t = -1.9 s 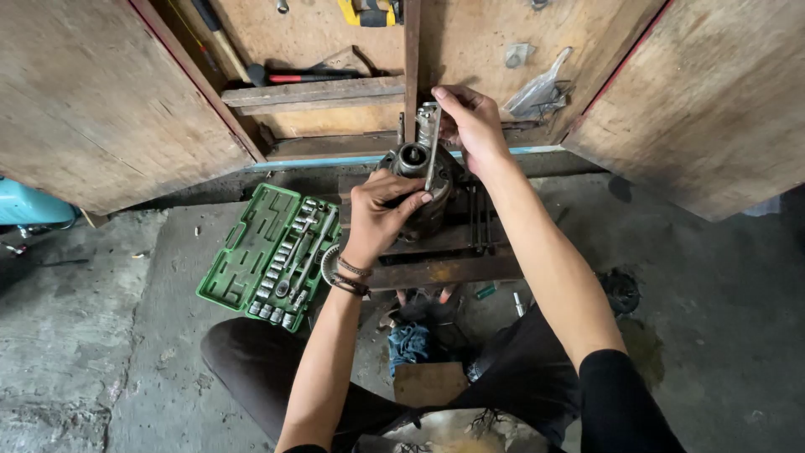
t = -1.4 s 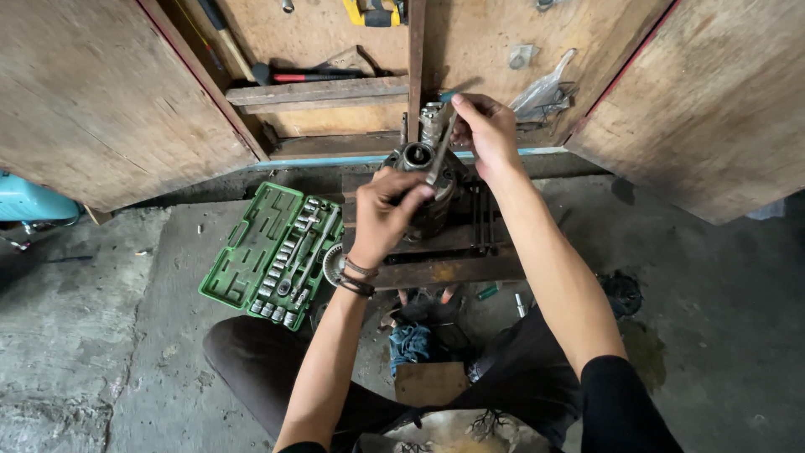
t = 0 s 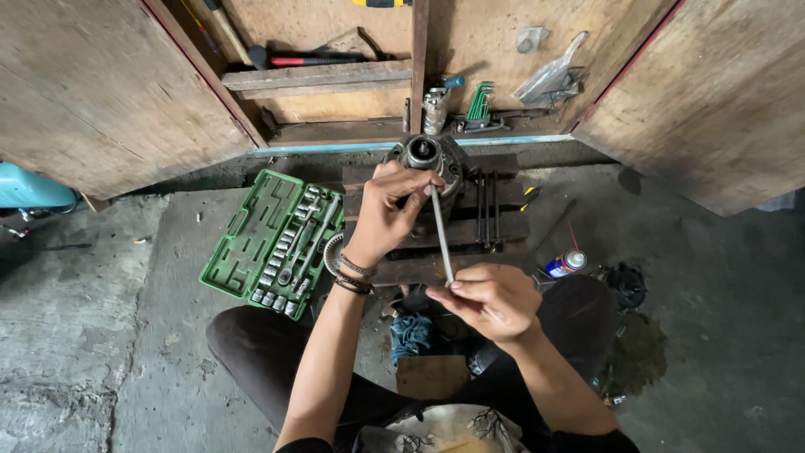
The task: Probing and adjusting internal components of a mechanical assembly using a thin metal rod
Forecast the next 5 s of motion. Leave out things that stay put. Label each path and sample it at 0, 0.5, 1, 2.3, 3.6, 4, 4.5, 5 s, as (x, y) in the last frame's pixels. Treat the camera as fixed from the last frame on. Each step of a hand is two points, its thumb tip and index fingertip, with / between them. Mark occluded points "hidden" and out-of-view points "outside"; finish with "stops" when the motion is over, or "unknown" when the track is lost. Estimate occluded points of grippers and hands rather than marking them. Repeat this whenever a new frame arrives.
long silver hex key: (441, 234) (419, 235) (482, 204) (443, 127) (456, 231) (421, 231) (467, 220) (451, 139)
left hand: (431, 188)/(442, 182) (426, 188)/(443, 183) (435, 187)/(444, 174) (433, 181)/(430, 157) (432, 186)/(439, 177) (427, 186)/(441, 179) (430, 183)/(441, 176) (435, 189)/(436, 162)
right hand: (435, 286)/(454, 289) (390, 288)/(405, 289) (532, 218)/(534, 239) (455, 83)/(453, 77) (463, 282)/(482, 280) (399, 286)/(406, 287) (503, 252)/(494, 263) (465, 88)/(462, 96)

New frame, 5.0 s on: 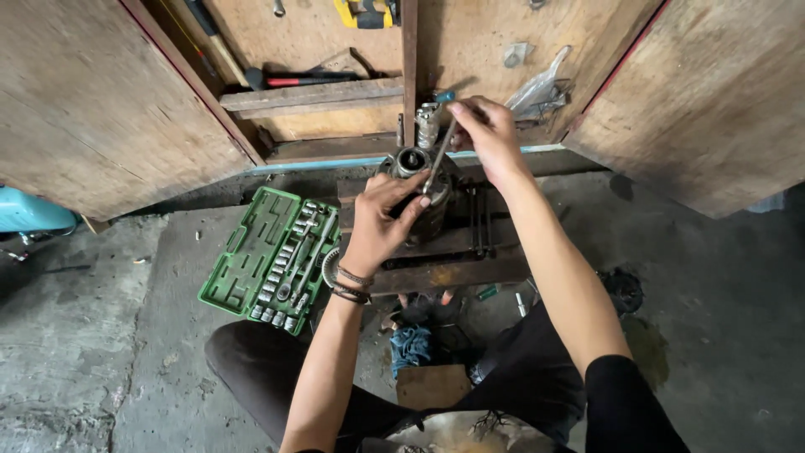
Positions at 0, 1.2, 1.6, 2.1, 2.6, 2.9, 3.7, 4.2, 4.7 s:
long silver hex key: (441, 152) (475, 175) (440, 238) (418, 245) (474, 181) (442, 157) (433, 140) (464, 211) (429, 245)
left hand: (427, 201)/(427, 174) (422, 192)/(426, 171) (423, 196)/(432, 187) (422, 199)/(437, 198) (427, 196)/(432, 182) (428, 203)/(426, 174) (421, 197)/(418, 170) (422, 192)/(429, 177) (422, 196)/(434, 192)
right hand: (453, 103)/(452, 110) (522, 161)/(528, 174) (444, 286)/(457, 288) (397, 300)/(405, 298) (526, 168)/(526, 177) (468, 109)/(470, 108) (445, 91)/(442, 93) (493, 235)/(521, 241) (420, 296)/(433, 298)

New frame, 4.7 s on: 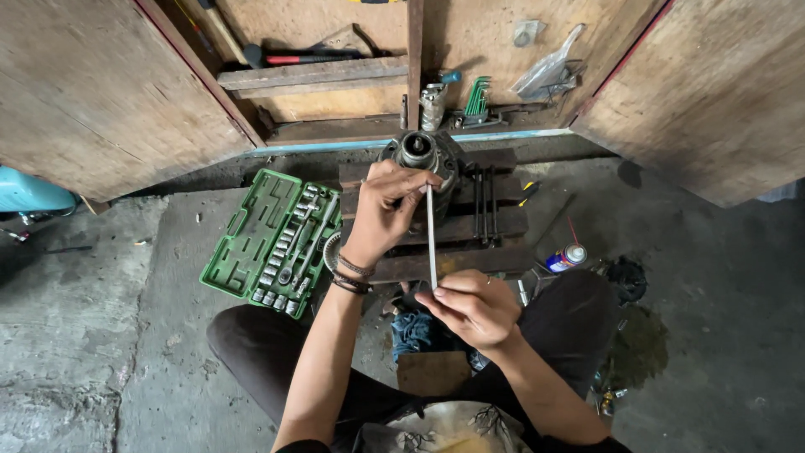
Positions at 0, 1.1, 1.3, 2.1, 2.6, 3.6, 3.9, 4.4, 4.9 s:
long silver hex key: (431, 237) (448, 141) (440, 137) (480, 169) (437, 239) (485, 193) (463, 149) (434, 137) (466, 137)
left hand: (426, 186)/(438, 182) (434, 186)/(436, 162) (433, 186)/(428, 160) (430, 182)/(432, 163) (429, 188)/(438, 179) (430, 185)/(440, 173) (431, 186)/(436, 171) (425, 190)/(424, 174) (422, 180)/(423, 164)
right hand: (422, 289)/(435, 292) (462, 87)/(459, 84) (451, 85)/(446, 82) (543, 149)/(545, 167) (428, 295)/(446, 292) (535, 202)/(535, 222) (501, 113)/(503, 107) (439, 84)/(437, 82) (516, 90)/(524, 93)

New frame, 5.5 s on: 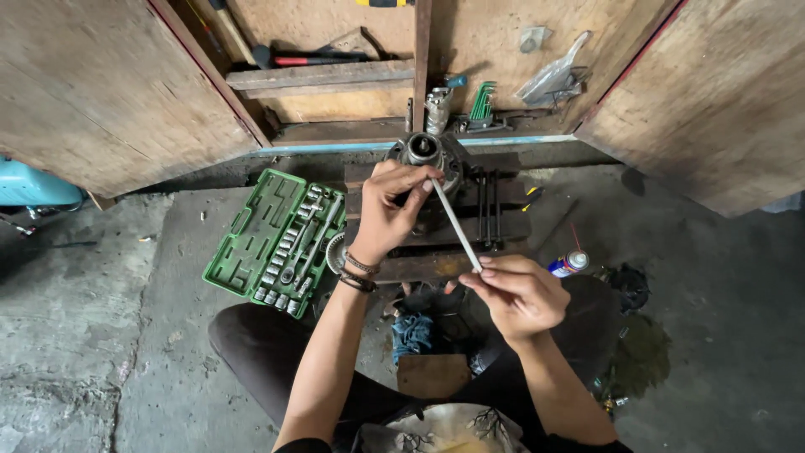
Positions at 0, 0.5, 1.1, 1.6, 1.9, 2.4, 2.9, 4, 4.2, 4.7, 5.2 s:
long silver hex key: (457, 225) (425, 230) (486, 184) (442, 136) (444, 137) (475, 148) (457, 231) (486, 172) (462, 146) (443, 131) (473, 136)
left hand: (432, 182)/(440, 173) (428, 185)/(444, 174) (435, 183)/(442, 171) (434, 182)/(434, 170) (434, 188)/(432, 175) (429, 182)/(429, 157) (434, 186)/(442, 174) (432, 185)/(438, 169) (431, 183)/(433, 167) (437, 185)/(438, 159) (427, 176)/(430, 153)
right hand: (462, 273)/(486, 274) (402, 284)/(413, 289) (547, 186)/(549, 195) (450, 83)/(450, 81) (451, 85)/(448, 83) (537, 114)/(542, 113) (458, 280)/(480, 280) (546, 163)/(542, 171) (496, 102)/(498, 99) (448, 83)/(450, 86) (520, 94)/(524, 97)

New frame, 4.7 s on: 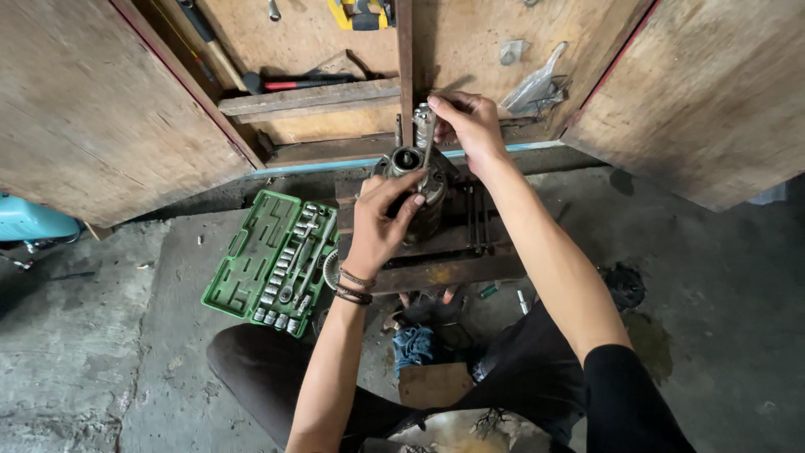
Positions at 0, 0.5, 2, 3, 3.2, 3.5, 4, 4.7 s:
long silver hex key: (428, 146) (456, 150) (424, 248) (433, 152) (432, 150) (439, 148) (441, 235) (416, 241)
left hand: (424, 199)/(424, 174) (414, 191)/(415, 168) (417, 201)/(433, 190) (427, 199)/(419, 174) (425, 198)/(420, 176) (420, 195)/(416, 166) (423, 198)/(429, 184) (417, 200)/(434, 190)
right hand: (431, 99)/(433, 101) (499, 108)/(503, 111) (415, 305)/(424, 304) (440, 104)/(439, 95) (440, 101)/(439, 93) (478, 101)/(479, 83) (444, 283)/(466, 284) (393, 292)/(408, 297)

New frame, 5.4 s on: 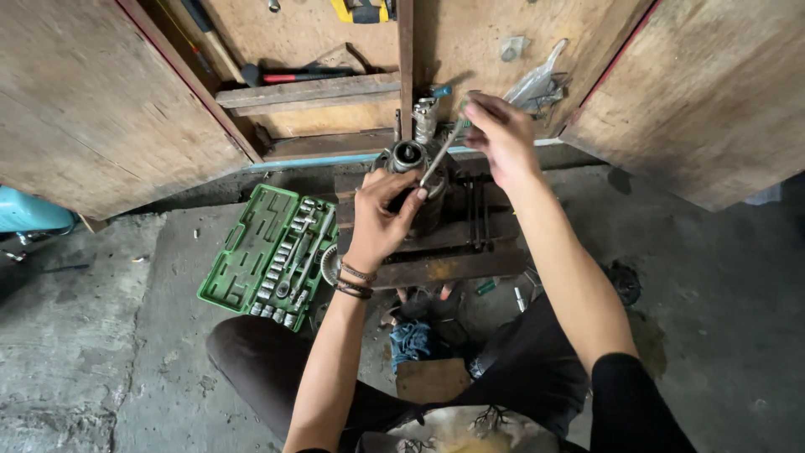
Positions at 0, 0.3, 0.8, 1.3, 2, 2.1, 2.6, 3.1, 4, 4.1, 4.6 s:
long silver hex key: (441, 151) (427, 143) (435, 136) (455, 199) (399, 235) (386, 238) (396, 236) (395, 235) (398, 233) stops
long dark bolt: hidden hidden hidden hidden (425, 195) (428, 190) (456, 144) (483, 158) (493, 218) (505, 211) (521, 209)
left hand: (423, 192)/(422, 176) (424, 196)/(419, 181) (419, 189)/(415, 176) (404, 182)/(412, 178) (380, 178)/(394, 180) stops
right hand: (465, 104)/(470, 96) (431, 92)/(428, 87) (457, 80)/(456, 74) (490, 223)/(514, 218) (422, 198)/(424, 187) (422, 194)/(424, 181) (472, 123)/(465, 115) (523, 133)/(514, 134) (498, 235)/(490, 228) (506, 231)/(498, 225) (526, 225)/(515, 217)

